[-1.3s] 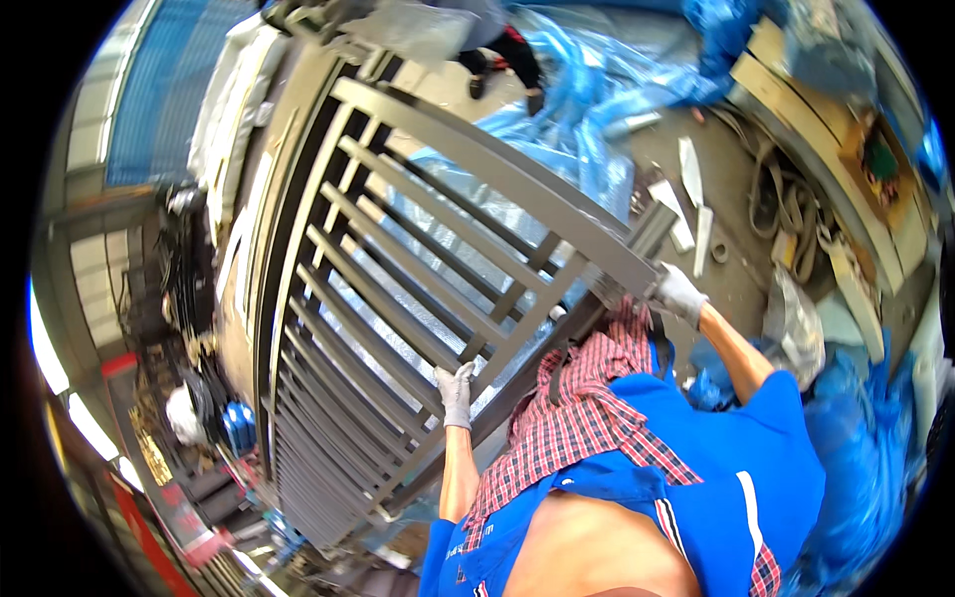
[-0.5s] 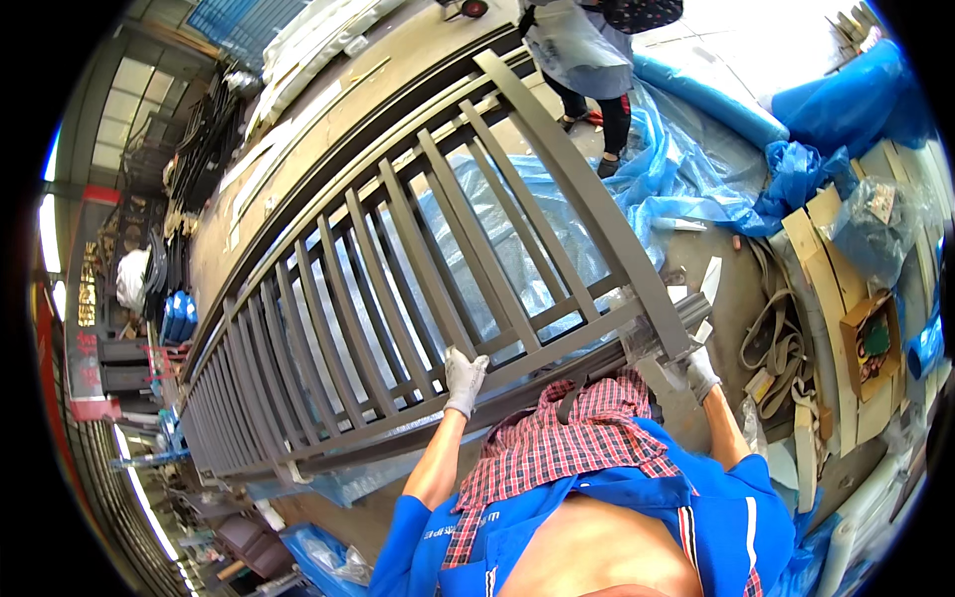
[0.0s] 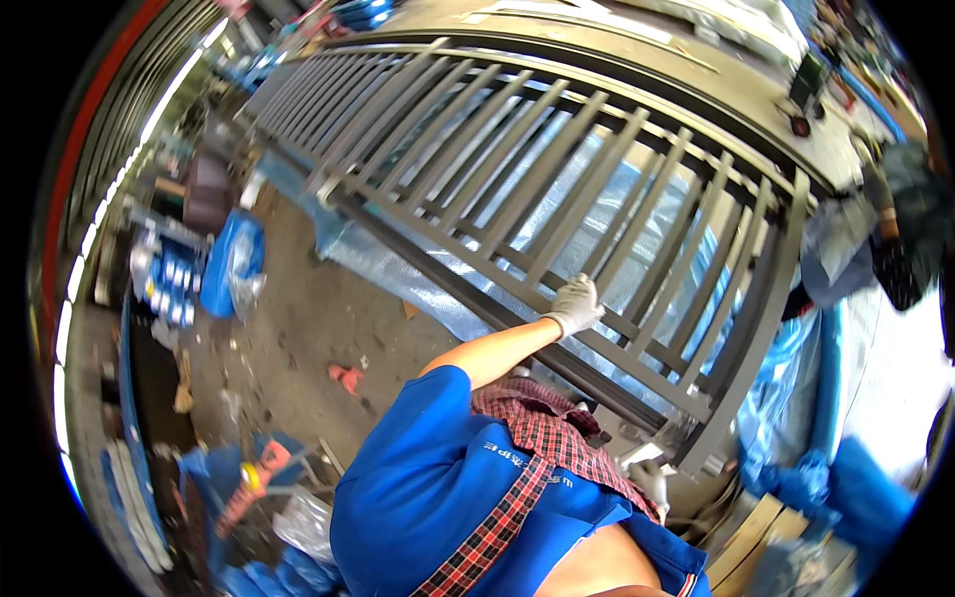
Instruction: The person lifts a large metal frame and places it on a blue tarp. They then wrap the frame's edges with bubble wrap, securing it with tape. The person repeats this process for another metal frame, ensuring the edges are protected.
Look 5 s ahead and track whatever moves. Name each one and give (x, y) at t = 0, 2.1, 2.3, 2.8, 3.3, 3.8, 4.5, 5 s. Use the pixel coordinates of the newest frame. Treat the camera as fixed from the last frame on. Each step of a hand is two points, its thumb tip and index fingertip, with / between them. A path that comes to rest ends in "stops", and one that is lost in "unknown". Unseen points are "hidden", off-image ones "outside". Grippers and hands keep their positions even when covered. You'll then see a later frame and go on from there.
gray metal railing frame: (385, 112) (422, 121) (427, 122) stops
clear bubble wrap piece: (642, 455) (363, 207) (353, 204) (344, 197) (346, 200) (335, 192) (329, 186) (328, 184)
left hand: (600, 307)/(586, 290) (332, 201)/(336, 196) (317, 193)/(320, 191) (346, 200)/(325, 198) (341, 200)/(328, 202) (332, 203)/(329, 200) (343, 181)/(347, 177) (343, 183)/(350, 178)
right hand: (631, 464)/(634, 466) (364, 189)/(375, 179) (365, 191)/(377, 183) (362, 187)/(373, 179) (365, 191)/(377, 184) (359, 190)/(372, 183) (355, 185)/(367, 178) (354, 184)/(366, 178)

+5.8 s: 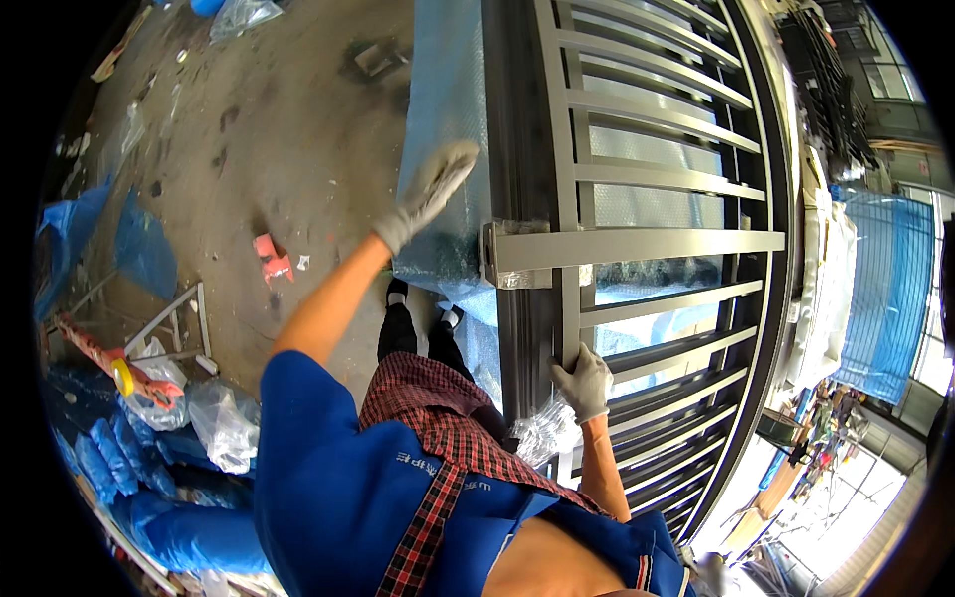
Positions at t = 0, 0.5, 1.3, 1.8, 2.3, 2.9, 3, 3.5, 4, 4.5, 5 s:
gray metal railing frame: (660, 243) (690, 244) stops
clear bubble wrap piece: (545, 430) (548, 369) (518, 275) (495, 243) (534, 245) (541, 252) (546, 249) (549, 246) (549, 246) hidden hidden
left hand: (474, 169)/(480, 152) (510, 375)/(546, 291) (450, 278)/(468, 266) (453, 238)/(445, 238) (485, 230)/(476, 183) (527, 254)/(537, 205) (505, 251)/(511, 186) (271, 160)/(264, 132) (322, 42)/(325, 33) outside outside
right hand: (553, 362)/(572, 357) (545, 398)/(556, 331) (577, 281)/(591, 247) (523, 236)/(566, 199) (546, 232)/(583, 202) (554, 186)/(600, 156) (532, 147)/(587, 114) (303, 35)/(337, 15) outside outside outside

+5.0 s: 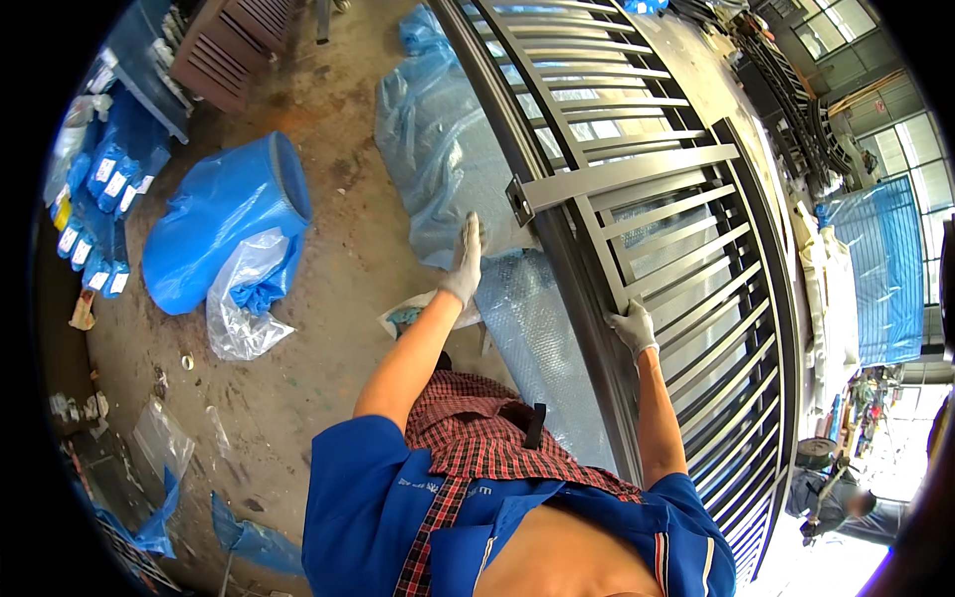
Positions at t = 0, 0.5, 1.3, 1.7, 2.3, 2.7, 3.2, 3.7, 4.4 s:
gray metal railing frame: (724, 433) (754, 350) (713, 337) (708, 335) (748, 369) (750, 377) (723, 354) (724, 357) (683, 305)
clear bubble wrap piece: hidden hidden (500, 249) (509, 241) (480, 168) (503, 168) (506, 150) (541, 189) (536, 187)
left hand: (467, 225)/(476, 224) (499, 176)/(516, 185) (484, 243)/(485, 249) (511, 237)/(519, 237) (492, 194)/(495, 186) (508, 187)/(508, 189) (512, 174)/(513, 165) (566, 228)/(559, 188) (525, 219)/(504, 189)
right hand: (610, 315)/(620, 311) (607, 324)/(614, 317) (613, 313)/(622, 315) (618, 314)/(626, 315) (610, 316)/(618, 311) (607, 324)/(617, 321) (614, 323)/(622, 320) (614, 320)/(619, 319) (555, 206)/(548, 188)

